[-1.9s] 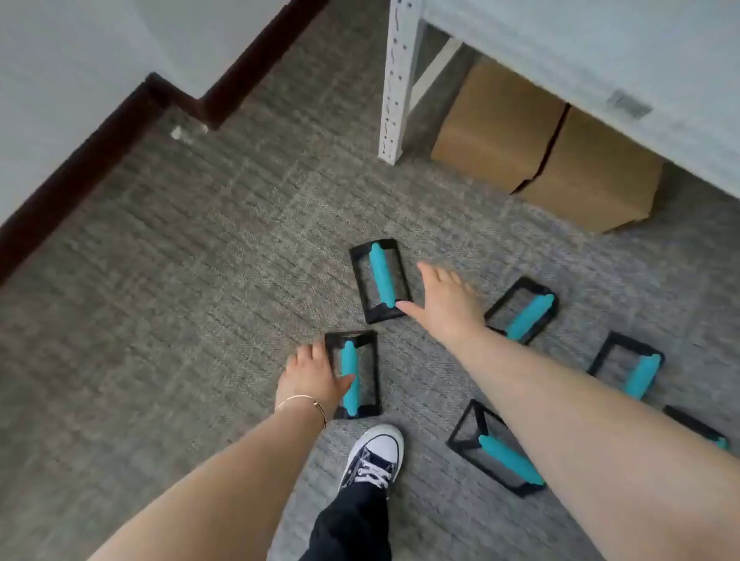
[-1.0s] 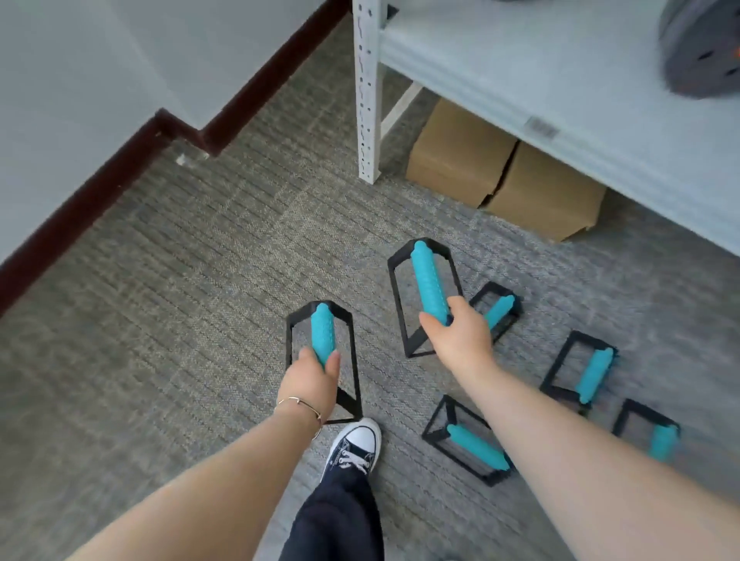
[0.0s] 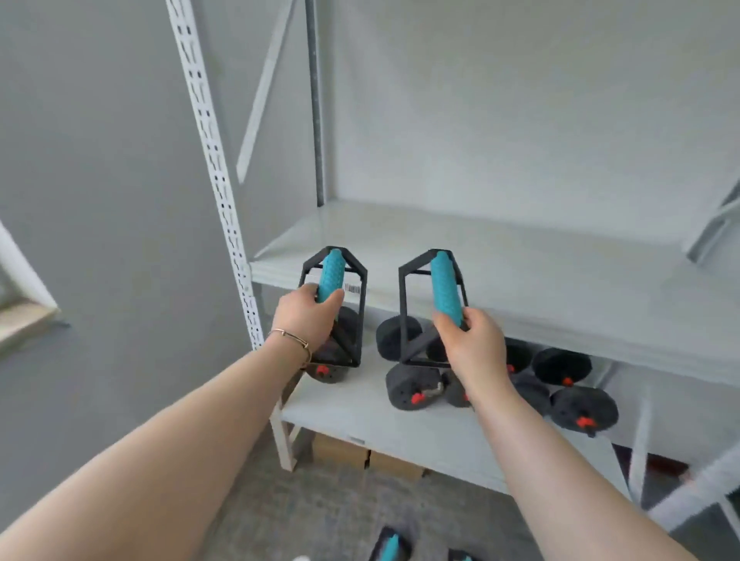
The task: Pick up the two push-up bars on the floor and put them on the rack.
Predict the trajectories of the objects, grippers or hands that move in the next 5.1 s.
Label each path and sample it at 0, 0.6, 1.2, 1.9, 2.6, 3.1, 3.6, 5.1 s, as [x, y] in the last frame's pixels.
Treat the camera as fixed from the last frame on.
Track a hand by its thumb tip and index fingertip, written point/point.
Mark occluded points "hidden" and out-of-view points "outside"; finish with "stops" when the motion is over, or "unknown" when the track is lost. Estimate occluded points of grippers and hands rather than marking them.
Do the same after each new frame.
black push-up bar with teal grip: [333, 301] [318, 217] [320, 227] stops
black push-up bar with teal grip: [435, 305] [374, 228] [368, 236] [377, 240] stops
black push-up bar with teal grip: [391, 546] [391, 546] [391, 546] [391, 546] [391, 546] [388, 560] [406, 551] [460, 240]
black push-up bar with teal grip: [462, 555] [462, 555] [462, 555] [462, 555] [462, 555] outside outside [532, 248]
left hand: [340, 293]/[331, 310] [322, 208]/[317, 220] [321, 219]/[315, 216] [432, 390]/[428, 351] [410, 557]/[406, 519] outside/[378, 545] [410, 560]/[399, 539] [464, 238]/[453, 230]
right hand: [436, 316]/[447, 329] [373, 227]/[378, 235] [362, 233]/[378, 234] [475, 405]/[502, 379] outside outside outside [538, 244]/[542, 259]

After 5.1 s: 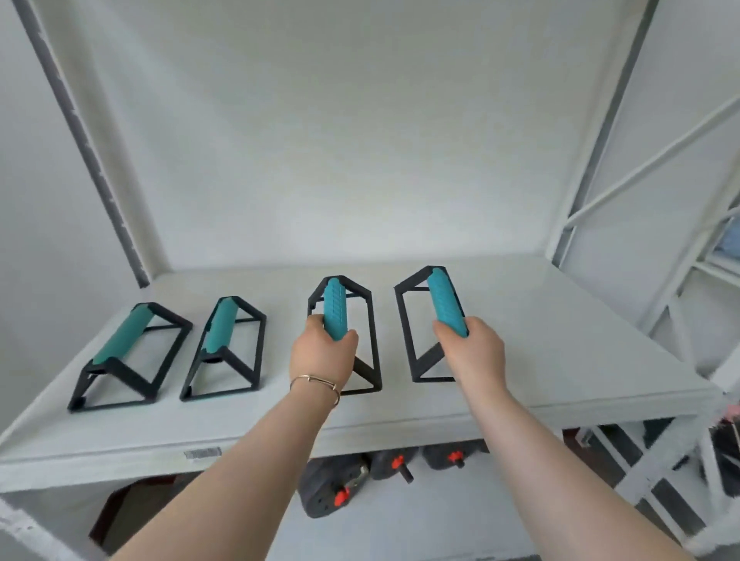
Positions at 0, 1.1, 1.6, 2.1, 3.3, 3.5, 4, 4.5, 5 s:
black push-up bar with teal grip: [343, 332] [325, 327] stops
black push-up bar with teal grip: [434, 323] [411, 325] stops
black push-up bar with teal grip: outside outside outside outside outside outside outside outside [497, 522]
left hand: [349, 332]/[331, 324] [421, 412]/[400, 365] outside outside outside outside outside outside [547, 523]/[514, 527]
right hand: [441, 323]/[451, 340] [470, 411]/[489, 369] outside outside outside outside outside outside [668, 536]/[673, 470]

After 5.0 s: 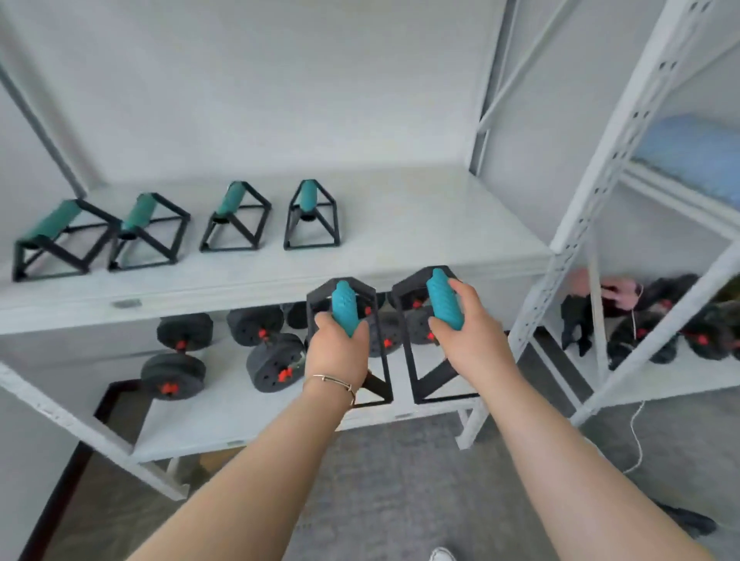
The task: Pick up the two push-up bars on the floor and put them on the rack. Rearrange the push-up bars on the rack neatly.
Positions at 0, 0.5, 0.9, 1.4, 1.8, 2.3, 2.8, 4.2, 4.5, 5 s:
black push-up bar with teal grip: [64, 237] [64, 237] [64, 237] [64, 237] [64, 237] [64, 237] [81, 243] [127, 187] stops
black push-up bar with teal grip: [148, 230] [148, 230] [148, 230] [148, 230] [148, 230] [148, 230] [144, 229] [202, 178] stops
black push-up bar with teal grip: [349, 339] [383, 217] [385, 217] [383, 224] [392, 217] stops
black push-up bar with teal grip: [437, 333] [460, 207] [449, 208] [447, 215] [454, 206] stops
left hand: [360, 320]/[339, 325] [393, 186]/[377, 195] [397, 188]/[385, 194] [386, 172]/[374, 191] [315, 170]/[293, 151] [148, 179]/[120, 160] [90, 215]/[57, 205] [133, 172]/[139, 170] stops
right hand: [434, 317]/[447, 277] [459, 182]/[468, 157] [449, 182]/[450, 168] [434, 179]/[444, 161] [360, 168]/[370, 137] [214, 176]/[227, 145] [115, 216]/[156, 190] [186, 167]/[192, 168] stops

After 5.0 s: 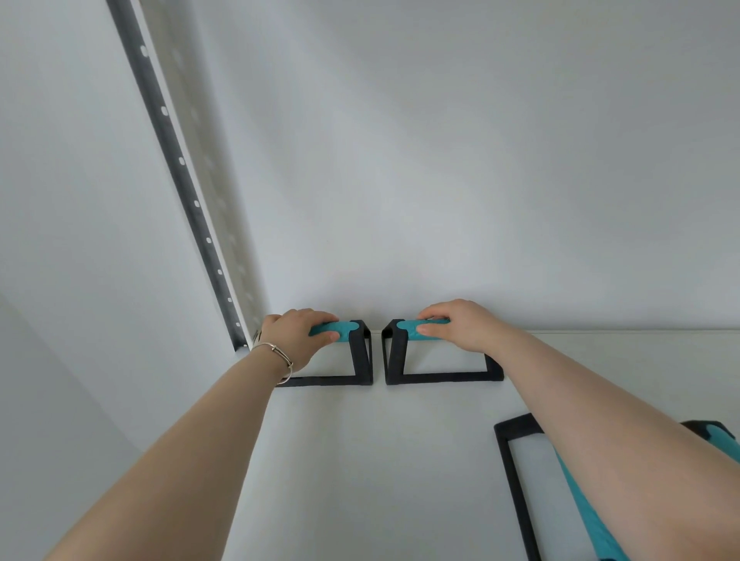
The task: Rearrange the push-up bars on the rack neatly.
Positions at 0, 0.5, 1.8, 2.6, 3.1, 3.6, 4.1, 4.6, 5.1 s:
black push-up bar with teal grip: [564, 497] [564, 497] [564, 497] [564, 497] [564, 497] [578, 506] [501, 512] [309, 469] [295, 463]
black push-up bar with teal grip: [715, 442] [715, 442] [715, 442] [715, 442] [715, 442] [719, 517] [653, 501] [496, 462] [474, 459]
left hand: [333, 327]/[336, 320] [333, 325]/[336, 319] [333, 325]/[336, 320] [334, 325]/[335, 320] [481, 385]/[444, 329] [652, 492]/[554, 420] [533, 496]/[499, 453] [317, 453]/[333, 423] [322, 456]/[318, 419]
right hand: [418, 326]/[418, 321] [419, 324]/[417, 318] [419, 324]/[417, 318] [426, 321]/[426, 310] [571, 368]/[593, 321] [696, 488]/[738, 437] [651, 481]/[669, 448] [484, 458]/[465, 421] [431, 447]/[442, 424]

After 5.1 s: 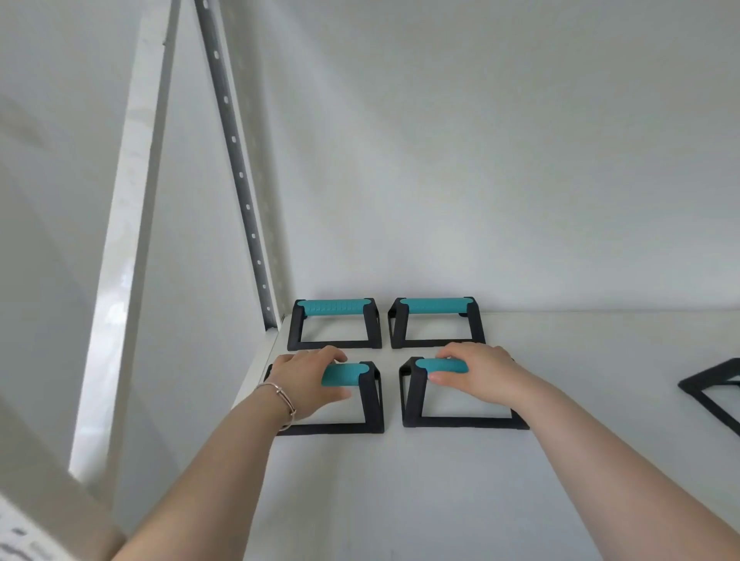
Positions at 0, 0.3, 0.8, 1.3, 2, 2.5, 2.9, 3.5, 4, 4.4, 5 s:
black push-up bar with teal grip: [327, 394] [329, 389] [330, 374] stops
black push-up bar with teal grip: [462, 391] [457, 386] [452, 372] stops
left hand: [350, 383]/[345, 360] [360, 365]/[348, 358] [362, 350]/[350, 346] [363, 346]/[352, 342] [361, 345]/[351, 344] [362, 346]/[351, 342] [361, 345]/[351, 343] [362, 344]/[351, 342] [361, 346]/[351, 342] [361, 347]/[350, 343] [319, 312]/[318, 298]
right hand: [430, 372]/[438, 364] [424, 359]/[437, 359] [421, 345]/[433, 346] [420, 345]/[430, 345] [420, 344]/[428, 344] [419, 344]/[427, 344] [420, 345]/[426, 345] [419, 345]/[428, 344] [419, 345]/[427, 342] [419, 346]/[427, 344] [427, 301]/[430, 299]

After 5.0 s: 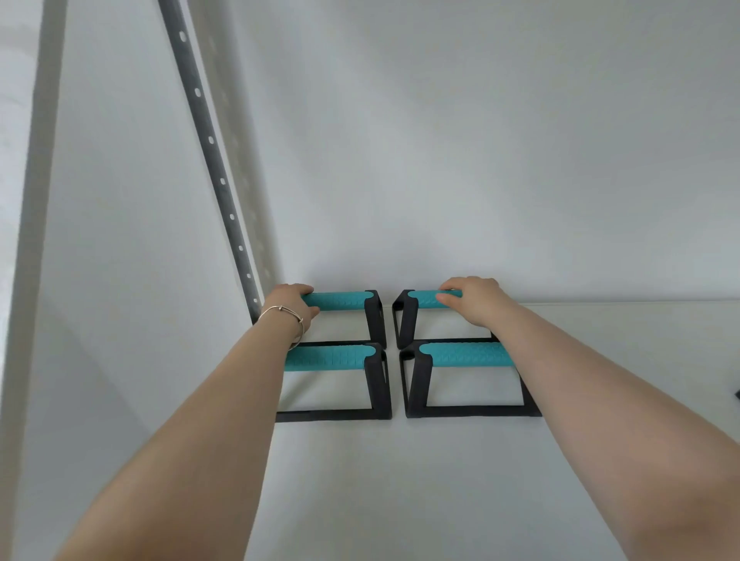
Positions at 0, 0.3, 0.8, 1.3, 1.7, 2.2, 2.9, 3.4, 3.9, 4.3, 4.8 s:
black push-up bar with teal grip: outside outside outside outside outside outside outside outside outside outside [388, 533]
black push-up bar with teal grip: hidden hidden hidden hidden hidden hidden outside outside outside outside [557, 455]
left hand: [312, 308]/[311, 289] [286, 309]/[312, 291] [284, 310]/[313, 291] [308, 301]/[317, 275] [358, 359]/[350, 342] [356, 362]/[350, 338] [386, 344]/[361, 304] [725, 391]/[673, 331] outside outside [422, 513]/[425, 464]
right hand: [439, 293]/[442, 291] [438, 293]/[441, 288] [437, 292]/[440, 289] [440, 290]/[450, 275] [427, 360]/[441, 348] [427, 359]/[439, 346] [459, 349]/[476, 310] outside outside outside [648, 502]/[625, 474]

